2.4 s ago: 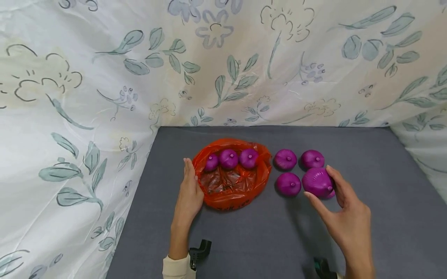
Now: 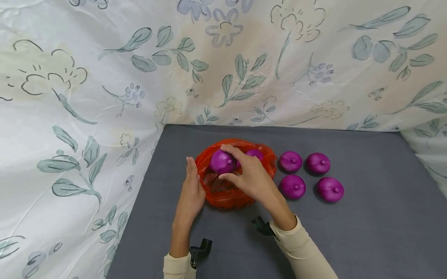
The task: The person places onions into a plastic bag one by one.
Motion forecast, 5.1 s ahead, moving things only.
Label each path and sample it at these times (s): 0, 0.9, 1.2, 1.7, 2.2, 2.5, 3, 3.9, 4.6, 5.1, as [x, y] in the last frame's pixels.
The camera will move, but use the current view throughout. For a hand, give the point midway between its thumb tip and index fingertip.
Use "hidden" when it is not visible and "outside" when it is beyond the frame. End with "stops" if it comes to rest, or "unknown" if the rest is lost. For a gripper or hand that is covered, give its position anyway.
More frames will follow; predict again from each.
purple onion: [223, 162] [212, 176] [210, 178] [208, 178] [207, 179] [211, 179] stops
right hand: [222, 163] [211, 177] [209, 179] [208, 180] [207, 179] [213, 178] [238, 166] [339, 146] [397, 157] [373, 171]

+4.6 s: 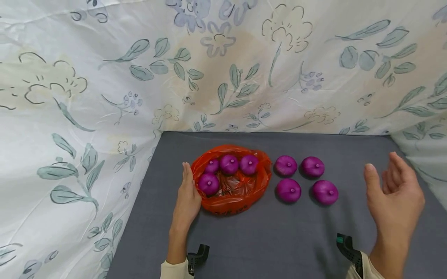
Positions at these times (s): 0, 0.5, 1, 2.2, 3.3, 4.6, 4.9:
purple onion: [325, 192] [325, 192] [325, 192] [322, 192] [332, 185] [284, 167] [265, 167]
right hand: [384, 160] [364, 175] [341, 184] [327, 190] [337, 181] [288, 166] [267, 167]

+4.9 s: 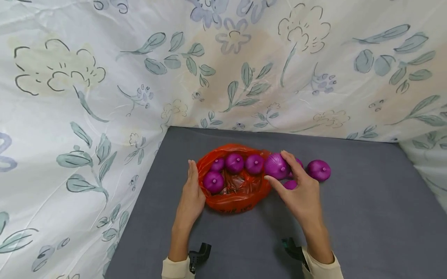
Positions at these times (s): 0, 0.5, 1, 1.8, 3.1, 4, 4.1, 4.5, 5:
purple onion: [277, 167] [256, 167] [241, 170] [233, 177] [235, 178] stops
right hand: [276, 167] [254, 168] [239, 170] [231, 177] [233, 179] [257, 172] [261, 171] [279, 166] [319, 152]

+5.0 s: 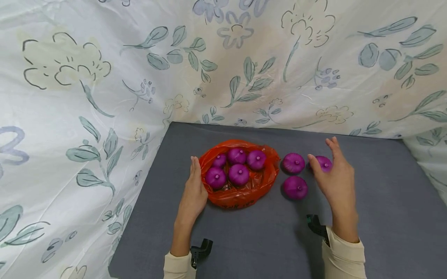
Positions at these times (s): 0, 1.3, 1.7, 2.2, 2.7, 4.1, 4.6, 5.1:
purple onion: [322, 164] [322, 164] [322, 164] [322, 164] [322, 164] [320, 168] [327, 162] [318, 150]
right hand: [322, 148] [374, 160] [355, 164] [334, 165] [328, 164] [325, 165] [332, 159] [322, 147]

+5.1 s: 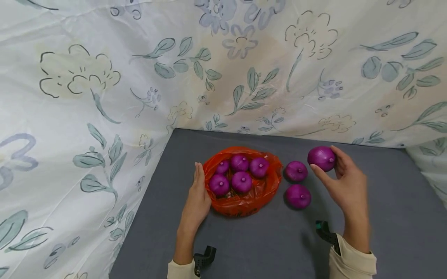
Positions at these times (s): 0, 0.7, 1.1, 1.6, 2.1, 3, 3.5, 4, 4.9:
purple onion: [322, 159] [278, 163] [264, 169] [262, 177] [261, 180] [261, 184] stops
right hand: [325, 156] [280, 162] [265, 169] [261, 176] [262, 179] [262, 182] [294, 167] [339, 160] [322, 185]

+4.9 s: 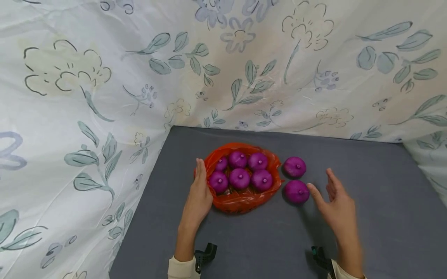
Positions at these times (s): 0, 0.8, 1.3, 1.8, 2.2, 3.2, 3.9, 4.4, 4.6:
purple onion: [296, 191] [294, 192] [301, 189] [306, 182] [293, 175] [258, 168] [233, 179] [229, 185] [228, 189]
right hand: [322, 178] [299, 190] [304, 187] [309, 180] [296, 174] [257, 170] [232, 183] [230, 188] [229, 192]

